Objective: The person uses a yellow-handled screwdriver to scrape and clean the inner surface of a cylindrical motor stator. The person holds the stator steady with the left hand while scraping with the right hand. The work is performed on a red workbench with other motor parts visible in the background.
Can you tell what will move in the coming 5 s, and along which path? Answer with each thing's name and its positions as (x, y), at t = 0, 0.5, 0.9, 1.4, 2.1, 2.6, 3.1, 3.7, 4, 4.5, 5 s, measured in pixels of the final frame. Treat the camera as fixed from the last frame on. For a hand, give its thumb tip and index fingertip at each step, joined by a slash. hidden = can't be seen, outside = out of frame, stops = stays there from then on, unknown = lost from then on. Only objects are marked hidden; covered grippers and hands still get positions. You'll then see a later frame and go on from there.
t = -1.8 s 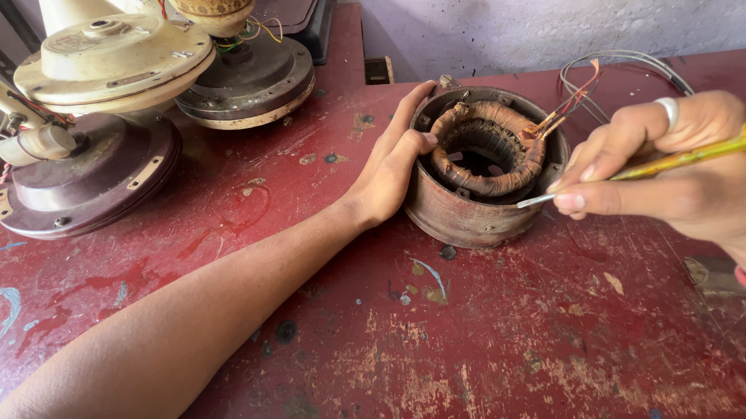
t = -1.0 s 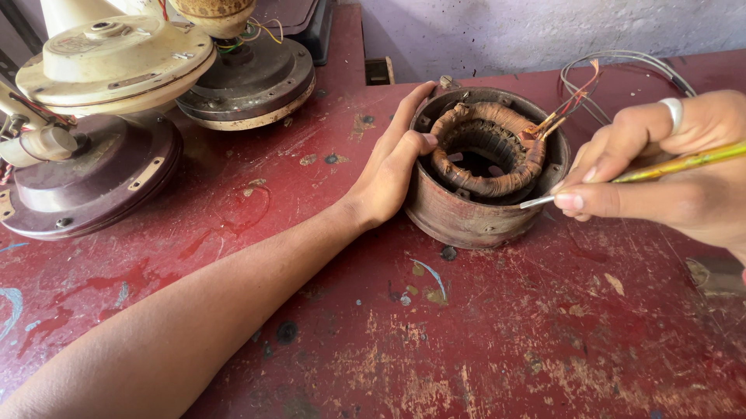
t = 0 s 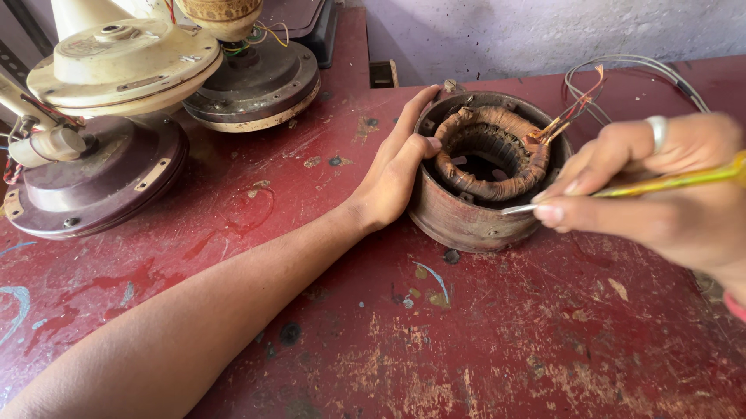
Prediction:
yellow-handled screwdriver: (648, 185) (646, 182) (639, 189) (642, 189) (640, 190) (633, 199) (649, 189) (659, 175) (655, 177) (637, 191) (643, 190)
right hand: (556, 209)/(575, 206) (559, 205)/(577, 203) (558, 209)/(577, 204) (551, 208)/(569, 204) (554, 213)/(570, 210) (544, 207)/(560, 204) (562, 202)/(583, 204) (574, 193)/(597, 199) (571, 200)/(592, 204) (563, 206)/(576, 202) (549, 205)/(568, 204)

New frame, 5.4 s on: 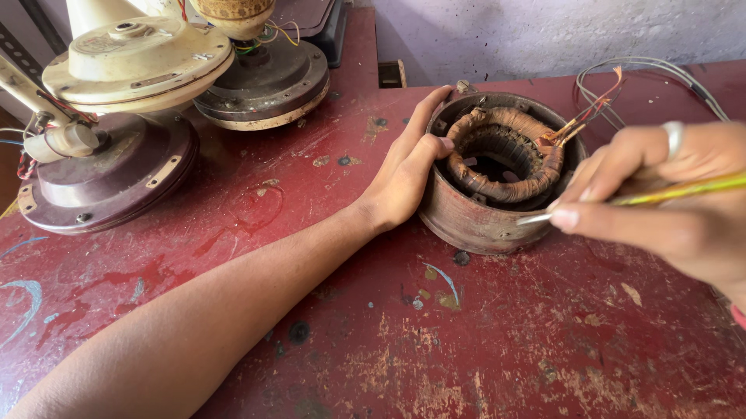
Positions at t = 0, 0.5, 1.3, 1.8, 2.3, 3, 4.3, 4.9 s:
yellow-handled screwdriver: (657, 197) (708, 97) (691, 53) (688, 69) (690, 67) (689, 73) (712, 67) (703, 60)
left hand: (440, 144)/(447, 87) (437, 141)/(445, 91) (431, 129)/(425, 105) (432, 131)/(424, 106) (431, 132)/(424, 104) (431, 135)/(424, 104) (426, 131)/(429, 96) (429, 128)/(434, 91)
right hand: (580, 208)/(596, 205) (675, 106)/(644, 90) (614, 123)/(594, 148) (601, 132)/(590, 152) (599, 133)/(589, 153) (590, 137)/(583, 161) (628, 108)/(612, 134) (617, 115)/(604, 137)

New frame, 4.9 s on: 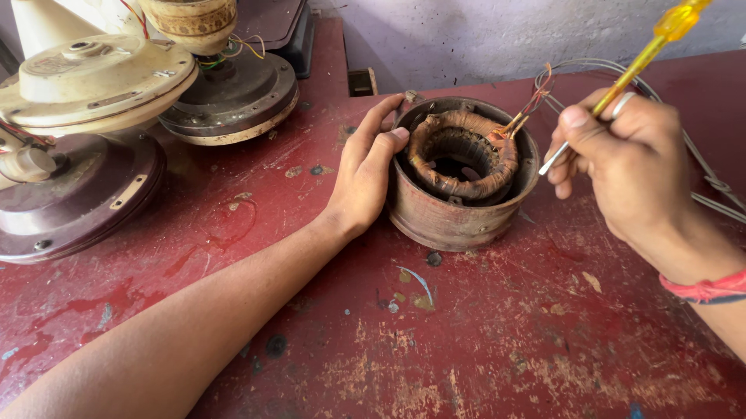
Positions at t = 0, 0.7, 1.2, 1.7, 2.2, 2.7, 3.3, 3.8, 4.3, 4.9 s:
yellow-handled screwdriver: (641, 62) (634, 63) (629, 65) (626, 73) (642, 77) (648, 85) (641, 85) (641, 90) (649, 83) (642, 77)
right hand: (571, 115)/(561, 136) (561, 118)/(555, 144) (557, 122)/(552, 150) (553, 128)/(547, 155) (550, 132)/(545, 156) (559, 129)/(556, 153) (549, 138)/(549, 161) (548, 141)/(546, 162) (551, 131)/(547, 152) (559, 126)/(554, 149)

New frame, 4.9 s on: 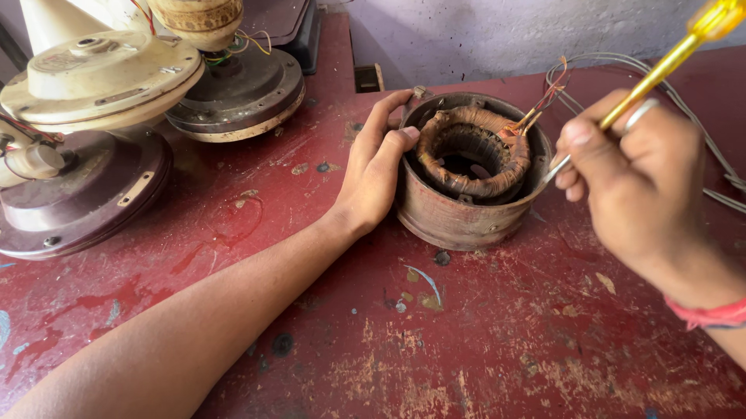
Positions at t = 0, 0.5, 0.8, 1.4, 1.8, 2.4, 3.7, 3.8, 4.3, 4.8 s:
yellow-handled screwdriver: (661, 71) (643, 55) (646, 53) (643, 54) (647, 55) (639, 56) (638, 77) (633, 80) (642, 85) (640, 118)
right hand: (572, 123)/(566, 146) (568, 132)/(562, 142) (569, 130)/(563, 140) (568, 124)/(565, 135) (572, 120)/(570, 133) (567, 127)/(563, 141) (553, 146)/(548, 158) (551, 150)/(546, 163) (545, 152)/(543, 162) (535, 171)/(530, 174)

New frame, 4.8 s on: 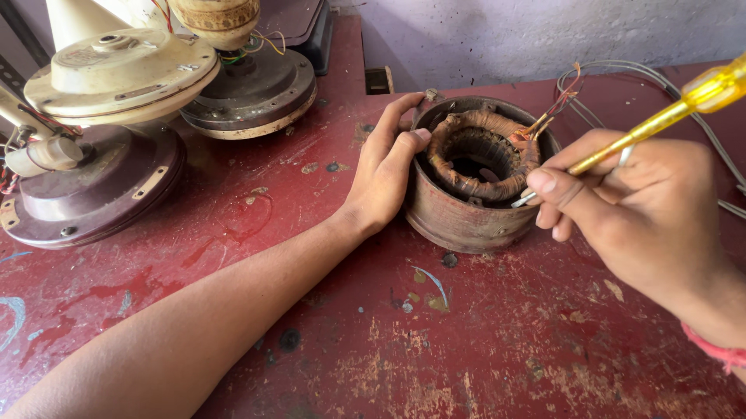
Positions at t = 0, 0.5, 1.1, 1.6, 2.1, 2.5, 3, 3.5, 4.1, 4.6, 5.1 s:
yellow-handled screwdriver: (653, 126) (653, 180) (646, 183) (653, 176) (644, 181) (651, 180) (642, 186) (645, 182) (637, 191) stops
right hand: (545, 176)/(539, 179) (569, 208)/(568, 198) (559, 213)/(561, 205) (570, 206)/(578, 203) (560, 206)/(562, 196) (559, 207)/(557, 202) (555, 203)/(556, 196) (558, 205)/(561, 197) (548, 208)/(551, 201) (558, 208)/(564, 206) (550, 209)/(552, 204)

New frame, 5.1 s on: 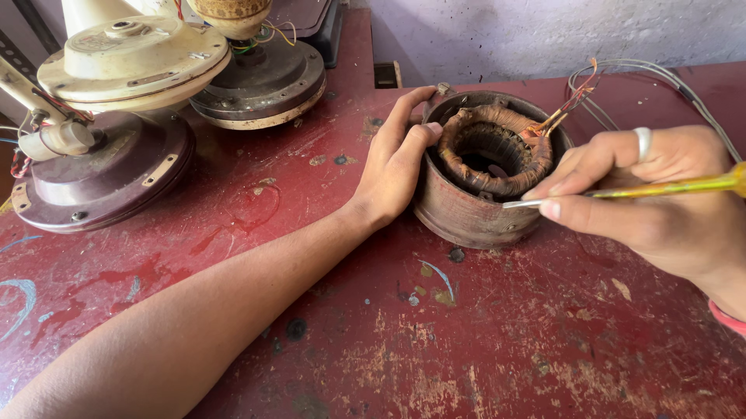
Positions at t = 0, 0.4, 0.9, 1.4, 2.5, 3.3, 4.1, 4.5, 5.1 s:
yellow-handled screwdriver: (649, 190) (645, 190) (650, 187) (642, 190) (641, 196) (645, 197) (656, 182) (699, 104) (700, 60)
left hand: (430, 129)/(434, 90) (430, 129)/(433, 91) (430, 128)/(433, 88) (430, 128)/(432, 89) (430, 128)/(432, 88) (430, 128)/(433, 88) (432, 128)/(433, 88) (431, 127)/(433, 88) (449, 126)/(439, 85)
right hand: (558, 207)/(561, 201) (554, 205)/(557, 199) (549, 202)/(556, 195) (548, 203)/(551, 199) (538, 208)/(541, 203) (537, 204)/(540, 197) (571, 198)/(570, 191) (659, 117)/(661, 111) (619, 114)/(601, 126)

